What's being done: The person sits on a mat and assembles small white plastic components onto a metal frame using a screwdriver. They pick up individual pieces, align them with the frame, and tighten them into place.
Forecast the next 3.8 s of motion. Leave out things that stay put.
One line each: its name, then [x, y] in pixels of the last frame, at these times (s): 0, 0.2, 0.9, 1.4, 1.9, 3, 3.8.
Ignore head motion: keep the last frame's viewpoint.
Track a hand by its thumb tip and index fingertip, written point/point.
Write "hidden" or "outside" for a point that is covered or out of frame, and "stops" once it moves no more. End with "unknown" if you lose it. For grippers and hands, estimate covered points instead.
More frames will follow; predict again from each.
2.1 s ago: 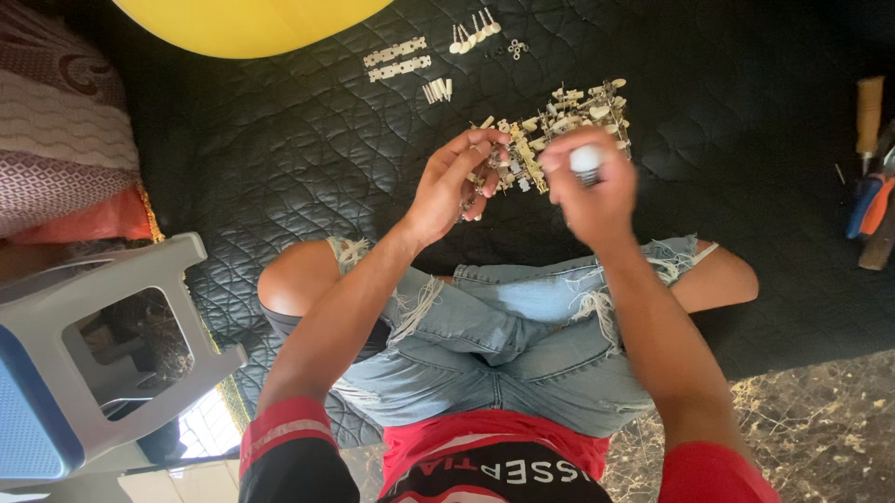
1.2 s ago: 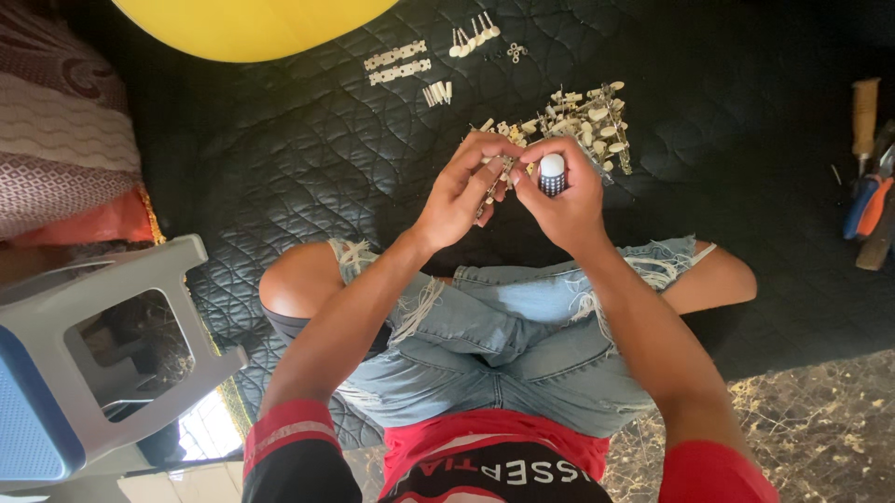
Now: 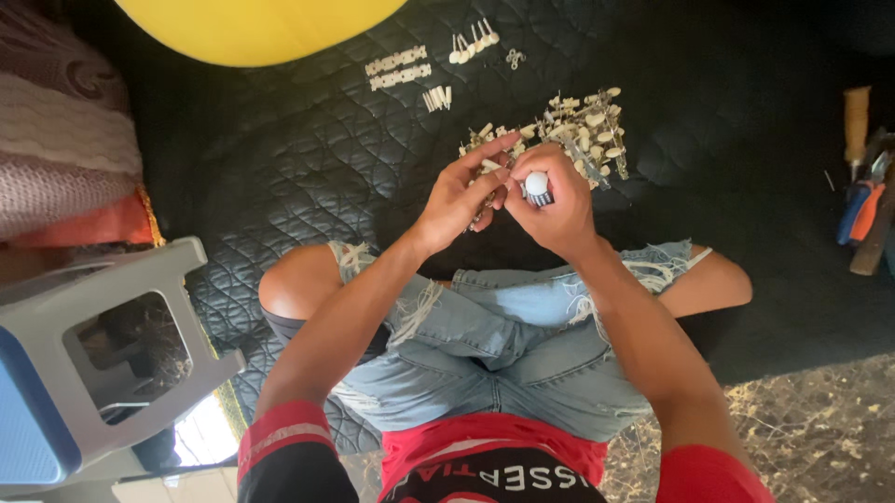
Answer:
right hand: [512, 172]/[514, 173] [513, 172]/[518, 175] [518, 177]/[531, 168] [514, 172]/[517, 174] [515, 168]/[525, 170] [519, 169]/[516, 173] [515, 169]/[529, 166]

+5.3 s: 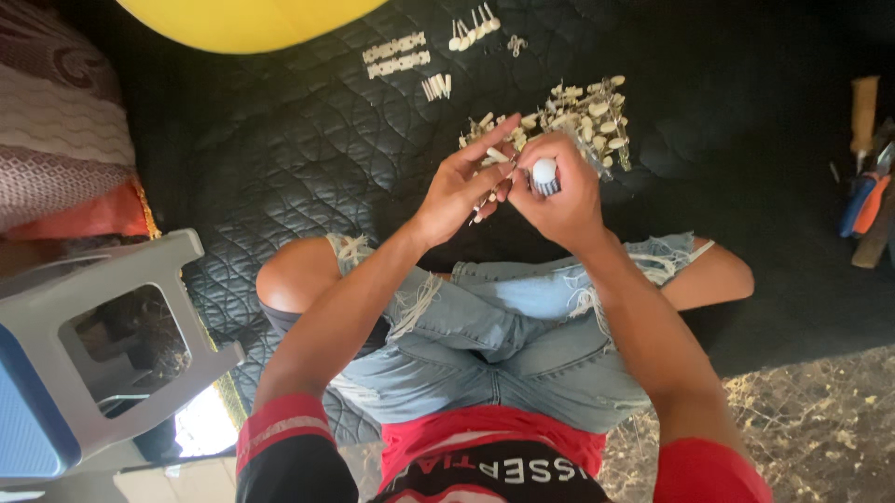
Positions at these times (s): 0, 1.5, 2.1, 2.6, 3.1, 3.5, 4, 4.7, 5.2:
stars-and-stripes screwdriver: [545, 180] [547, 180] [547, 182] [566, 168] [581, 113] [562, 51] [551, 29] [514, 31] [515, 41]
metal guitar tuner plate with white pegs: [492, 189] [493, 188] [491, 190] [485, 179] [429, 127] [378, 101] [364, 96] [367, 99] [374, 100]
small metal gear: hidden hidden hidden [527, 153] [545, 85] [519, 40] [522, 49] hidden hidden
white plastic roller post: [496, 155] [492, 157] [493, 159] [483, 148] [425, 96] [365, 71] [352, 66] [354, 66] [363, 67]
left hand: [506, 168]/[513, 121] [502, 166]/[512, 128] [507, 168]/[516, 130] [495, 153]/[507, 120] [408, 90]/[424, 60] [334, 69]/[354, 35] [318, 65]/[337, 30] [318, 67]/[339, 31] [326, 69]/[346, 33]
right hand: [519, 165]/[527, 162] [517, 164]/[528, 160] [519, 162]/[524, 166] [536, 157]/[543, 152] [556, 91]/[574, 78] [531, 41]/[543, 29] [533, 39]/[544, 27] [498, 45]/[505, 31] [490, 44]/[495, 37]

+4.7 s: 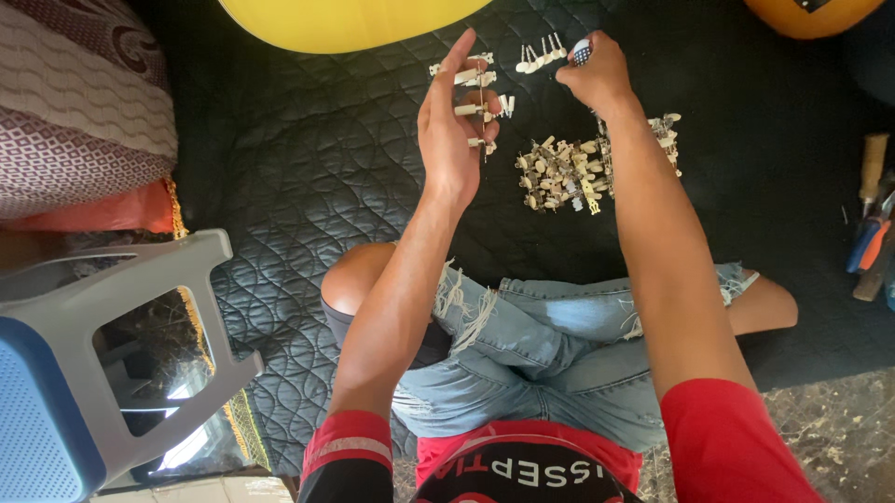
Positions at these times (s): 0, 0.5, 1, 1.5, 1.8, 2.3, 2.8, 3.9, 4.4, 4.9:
stars-and-stripes screwdriver: [582, 57] [595, 67] [617, 122] [621, 117] [628, 98] [534, 87] [510, 103] [609, 202] [613, 208] [619, 198]
metal guitar tuner plate with white pegs: [482, 110] [487, 112] [542, 146] [545, 155] [491, 104] [483, 105] [487, 103] [555, 165] [568, 175] [575, 181]
white plastic roller post: [466, 77] [472, 79] [547, 121] [575, 105] [591, 71] hidden hidden [514, 102] stops
left hand: [444, 75]/[464, 41] [449, 78]/[469, 44] [533, 100]/[563, 81] [551, 116]/[560, 148] [483, 74]/[507, 60] [456, 84]/[474, 46] [462, 71]/[487, 45] [547, 116]/[582, 99] [584, 154]/[595, 117] [589, 169]/[592, 135]
right hand: [564, 68]/[573, 56] [569, 68]/[575, 61] [571, 114]/[590, 102] [564, 117]/[583, 110] [591, 74]/[601, 56] [521, 93]/[521, 90] [511, 115]/[507, 94] [578, 176]/[575, 162] [579, 184]/[583, 184] [599, 173]/[597, 156]

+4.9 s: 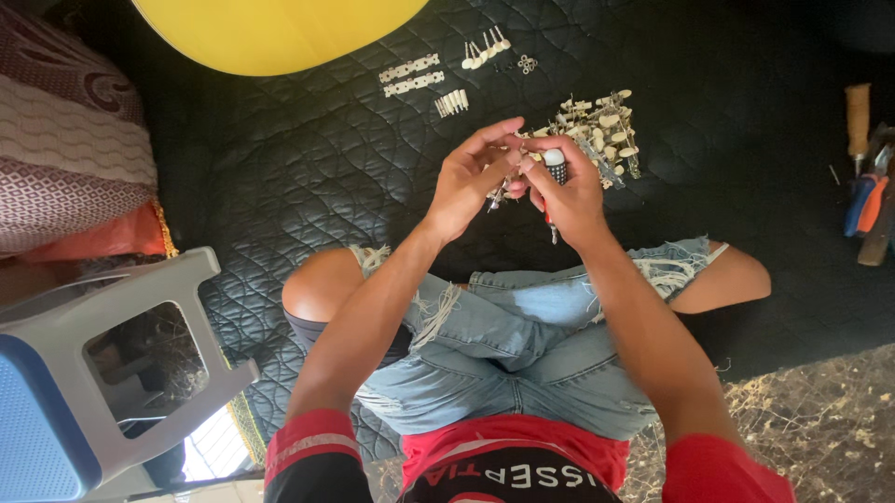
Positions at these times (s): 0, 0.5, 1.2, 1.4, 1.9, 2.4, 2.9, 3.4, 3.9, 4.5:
stars-and-stripes screwdriver: [555, 180] [566, 171] [558, 176] [554, 177] [547, 178] [588, 147] [531, 46] [528, 35] [553, 164] [601, 158]
metal guitar tuner plate with white pegs: [506, 168] [518, 166] [508, 163] [505, 163] [504, 163] [467, 129] [400, 97] [399, 88] [454, 112] [511, 139]
tuning key with white knob: hidden [529, 136] [531, 151] [530, 153] [528, 153] [554, 121] [508, 42] stops
left hand: [513, 154]/[514, 120] [518, 156]/[524, 134] [509, 148]/[514, 132] [509, 147]/[515, 134] [505, 146]/[511, 134] [471, 118]/[477, 106] [387, 91]/[391, 62] [387, 82]/[391, 54] [433, 101]/[452, 66] [508, 159]/[504, 95]
right hand: [531, 158]/[529, 141] [532, 152]/[537, 149] [529, 155]/[533, 146] [525, 159]/[527, 149] [527, 155]/[529, 149] [560, 127]/[561, 120] [513, 44]/[516, 39] [510, 38]/[513, 21] [529, 136]/[522, 121] [622, 116]/[605, 103]

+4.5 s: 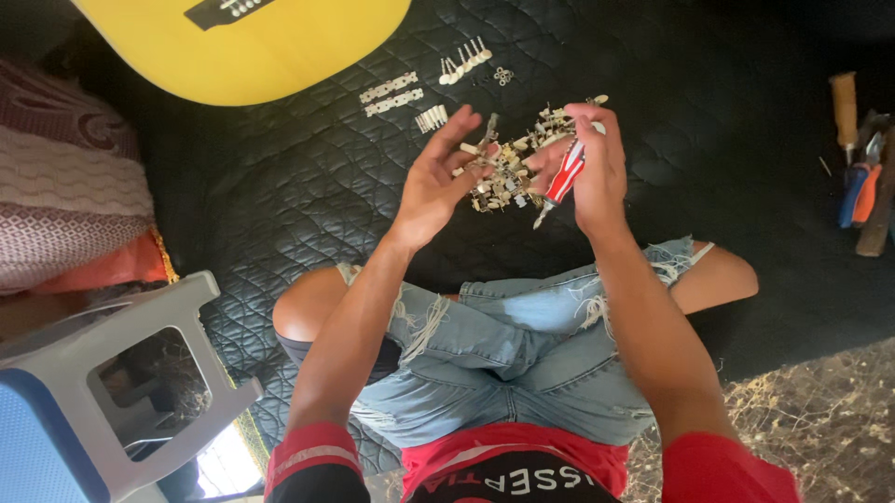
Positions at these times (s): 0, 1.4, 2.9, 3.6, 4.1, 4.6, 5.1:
stars-and-stripes screwdriver: [571, 168] [550, 151] [518, 162] [523, 173] [515, 171] [525, 171] [516, 169]
metal guitar tuner plate with white pegs: [480, 154] [476, 149] [450, 145] [456, 153] [447, 151] [453, 147] [448, 143]
left hand: [479, 174]/[468, 112] [463, 154]/[457, 110] [435, 139]/[451, 120] [441, 144]/[477, 150] [431, 136]/[470, 146] [462, 163]/[471, 140] [457, 157]/[449, 128]
right hand: [586, 126]/[571, 112] [564, 147]/[569, 130] [542, 163]/[527, 147] [540, 173]/[540, 161] [534, 176]/[531, 151] [527, 177]/[555, 143] [530, 175]/[548, 149]

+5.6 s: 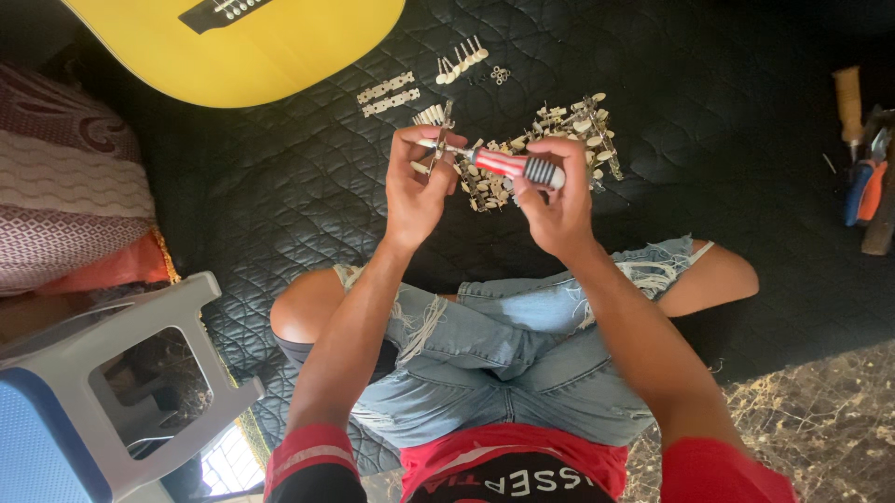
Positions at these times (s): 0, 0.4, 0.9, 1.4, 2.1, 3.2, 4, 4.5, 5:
stars-and-stripes screwdriver: [512, 166] [513, 166] [512, 170] [516, 168] [523, 167] [525, 194] [529, 191] [534, 185] [536, 180]
metal guitar tuner plate with white pegs: [441, 142] [440, 144] [441, 144] [444, 147] [447, 149] [475, 174] [483, 176] [490, 174] [495, 170]
left hand: [446, 155]/[439, 133] [447, 156]/[437, 135] [443, 157]/[436, 138] [449, 158]/[439, 138] [453, 161]/[444, 134] [454, 159]/[476, 141] [463, 165]/[481, 152] [469, 167]/[486, 151] [486, 172]/[493, 140]
right hand: [523, 176]/[529, 149] [519, 178]/[539, 142] [523, 180]/[531, 153] [523, 183]/[546, 144] [529, 177]/[549, 144] [489, 182]/[490, 176] [494, 183]/[496, 180] [499, 177]/[502, 175] [507, 175]/[505, 172]

